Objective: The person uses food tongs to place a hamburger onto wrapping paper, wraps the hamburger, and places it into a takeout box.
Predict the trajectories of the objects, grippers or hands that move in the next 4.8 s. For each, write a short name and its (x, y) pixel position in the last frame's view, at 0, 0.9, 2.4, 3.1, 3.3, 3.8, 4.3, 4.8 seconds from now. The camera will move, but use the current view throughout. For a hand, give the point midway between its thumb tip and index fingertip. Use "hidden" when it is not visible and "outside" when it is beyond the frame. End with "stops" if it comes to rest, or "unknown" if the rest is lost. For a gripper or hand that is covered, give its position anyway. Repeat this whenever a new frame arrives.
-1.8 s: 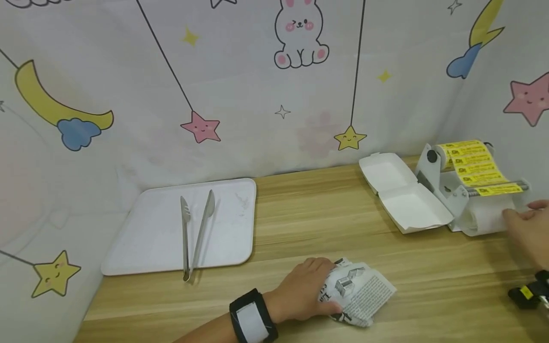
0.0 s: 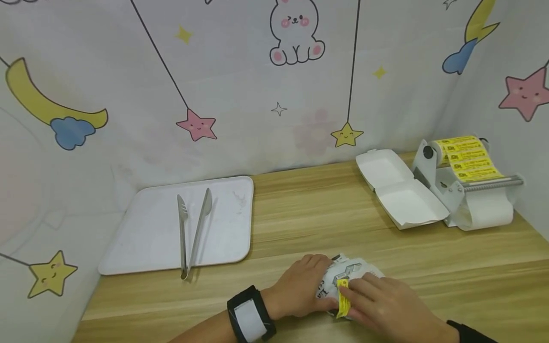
hamburger wrapped in newsprint-pattern paper: (350, 283) (348, 284) (344, 285) (343, 284) (344, 284) (348, 301) stops
yellow label sticker: (343, 297) (347, 305) (346, 297) (346, 298) (346, 298) (342, 310) stops
left hand: (330, 280) (331, 280) (332, 281) (331, 275) (328, 267) (348, 236) (390, 213) (391, 225)
right hand: (335, 299) (335, 299) (336, 294) (337, 293) (342, 283) (407, 209) (423, 210) (417, 219)

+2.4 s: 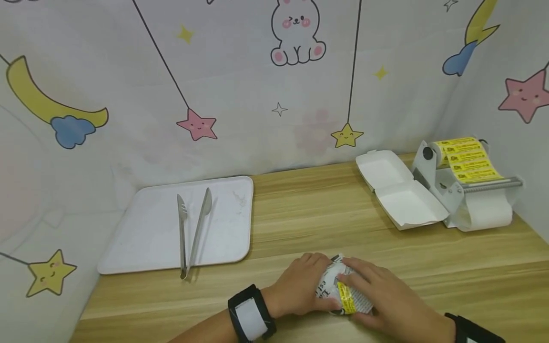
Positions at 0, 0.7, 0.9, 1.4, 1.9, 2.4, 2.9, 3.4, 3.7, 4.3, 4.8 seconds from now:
hamburger wrapped in newsprint-pattern paper: (344, 285) (343, 284) (345, 283) (348, 301) (348, 301) (348, 301) (348, 301) (348, 301) (348, 301) (348, 301) (328, 294)
clamshell takeout box with green printed lid: (399, 190) (399, 190) (399, 190) (399, 190) (398, 190) (397, 190) (393, 196) (390, 216) (380, 240) (387, 251) (381, 247)
yellow label sticker: (347, 297) (347, 299) (347, 298) (343, 309) (343, 309) (343, 309) (343, 309) (343, 309) (343, 309) (343, 309) (332, 308)
left hand: (332, 282) (331, 275) (328, 268) (348, 236) (390, 214) (391, 226) (383, 231) (382, 257) (374, 289) (375, 266) (315, 278)
right hand: (336, 295) (337, 293) (342, 283) (407, 210) (422, 211) (417, 220) (406, 236) (409, 256) (405, 289) (389, 291) (329, 284)

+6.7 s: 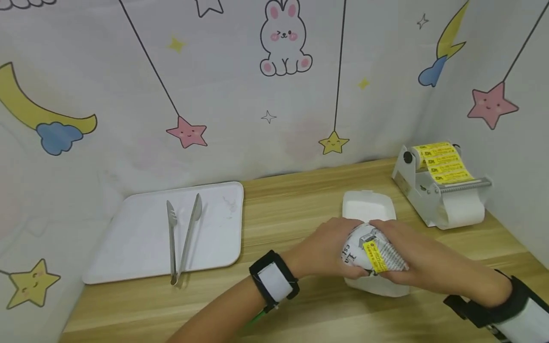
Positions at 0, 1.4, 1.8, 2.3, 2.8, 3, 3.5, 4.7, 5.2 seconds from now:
hamburger wrapped in newsprint-pattern paper: (372, 251) (365, 269) (366, 271) (364, 272) (364, 271) (364, 271) (364, 271) (362, 278) (362, 278)
clamshell takeout box with green printed lid: (371, 222) (371, 222) (371, 222) (371, 222) (371, 222) (371, 222) (359, 233) (363, 236) (375, 252)
yellow label sticker: (375, 256) (366, 279) (367, 279) (366, 280) (366, 279) (367, 280) (369, 279) (368, 288) (368, 288)
left hand: (361, 252) (350, 262) (351, 263) (350, 264) (350, 264) (350, 264) (350, 255) (319, 218) (320, 229)
right hand: (367, 247) (360, 256) (365, 258) (363, 261) (366, 255) (367, 256) (371, 238) (371, 218) (376, 226)

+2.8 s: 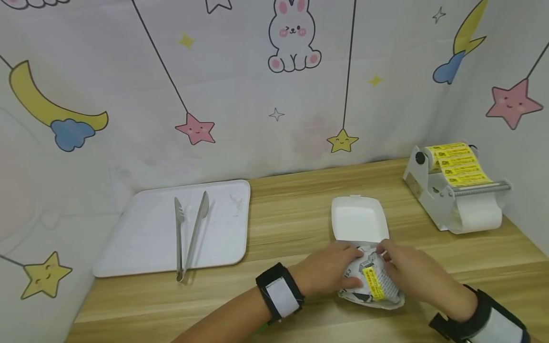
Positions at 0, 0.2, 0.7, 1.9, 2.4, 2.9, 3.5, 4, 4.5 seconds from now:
clamshell takeout box with green printed lid: (363, 243) (363, 243) (366, 241) (370, 244) (382, 264) (384, 285) (374, 276) (373, 270) (366, 261)
left hand: (356, 266) (357, 266) (357, 258) (326, 218) (326, 230) (333, 259) (330, 249) (329, 251) (327, 246)
right hand: (373, 257) (374, 259) (379, 240) (380, 220) (385, 229) (378, 249) (372, 248) (372, 248) (373, 267)

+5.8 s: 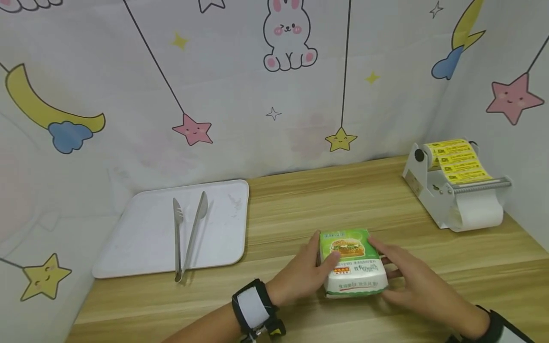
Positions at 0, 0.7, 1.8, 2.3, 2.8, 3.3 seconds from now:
left hand: (327, 241) (321, 263) (319, 262) (320, 262) (320, 263) (324, 259)
right hand: (366, 263) (364, 269) (351, 271) (351, 271) (343, 277) (339, 276)

